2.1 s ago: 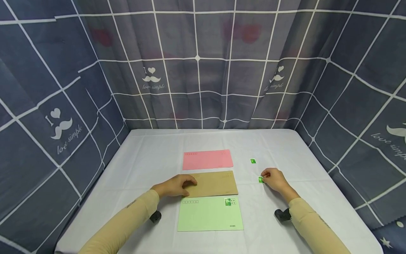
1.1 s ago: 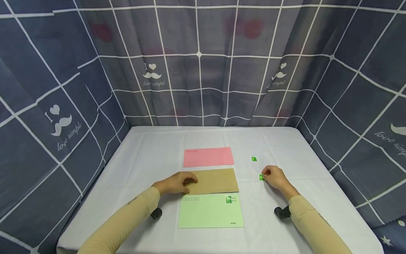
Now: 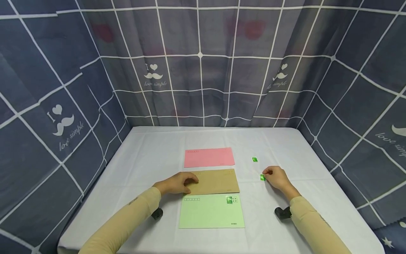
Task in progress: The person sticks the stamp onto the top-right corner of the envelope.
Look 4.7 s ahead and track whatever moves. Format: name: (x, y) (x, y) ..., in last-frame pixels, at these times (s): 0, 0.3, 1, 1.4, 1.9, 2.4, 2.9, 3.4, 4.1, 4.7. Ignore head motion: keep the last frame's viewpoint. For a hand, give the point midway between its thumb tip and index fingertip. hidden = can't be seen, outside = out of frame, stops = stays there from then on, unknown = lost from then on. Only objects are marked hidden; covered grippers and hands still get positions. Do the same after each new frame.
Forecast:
small green postage stamp: (263, 177) (263, 177) (263, 176) (264, 175) (263, 175) (262, 174) (260, 173) (257, 171) (253, 170) (250, 169)
right hand: (265, 177) (265, 176) (266, 176) (266, 175) (265, 174) (264, 173) (262, 172) (258, 169) (255, 168) (252, 167)

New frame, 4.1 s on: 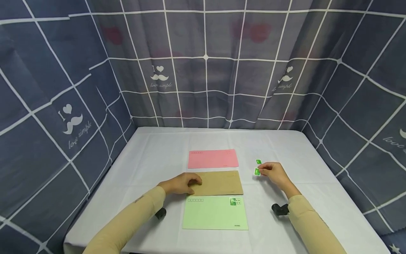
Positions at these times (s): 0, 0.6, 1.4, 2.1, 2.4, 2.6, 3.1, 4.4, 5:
small green postage stamp: (257, 172) (254, 171) (251, 171) (248, 170) (247, 171) (244, 170) (243, 169) (236, 170) (233, 170)
right hand: (259, 170) (256, 169) (252, 170) (249, 168) (247, 169) (245, 169) (243, 168) (236, 167) (233, 168)

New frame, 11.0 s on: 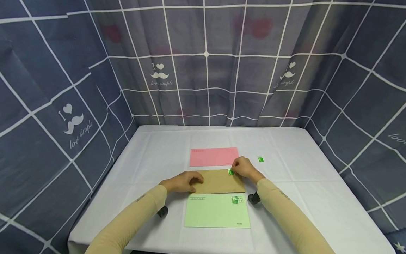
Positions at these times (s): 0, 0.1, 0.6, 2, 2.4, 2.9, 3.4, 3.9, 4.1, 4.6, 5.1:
right hand: (232, 170) (232, 170) (233, 171) (229, 183) (228, 184) (228, 183) (228, 183) (228, 183) (228, 183) (230, 182) (241, 178)

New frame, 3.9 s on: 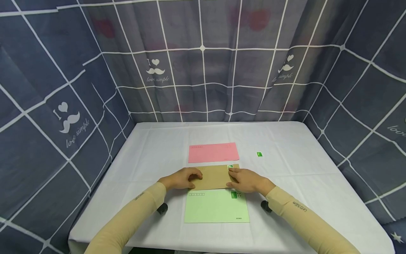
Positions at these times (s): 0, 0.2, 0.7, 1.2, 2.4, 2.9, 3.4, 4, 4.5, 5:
left hand: (197, 185) (197, 185) (197, 185) (197, 185) (199, 181) (199, 174) (200, 167) (201, 159) (200, 158) (203, 156)
right hand: (227, 179) (227, 179) (229, 178) (239, 174) (251, 170) (253, 169) (255, 170) (254, 170) (253, 172) (255, 174)

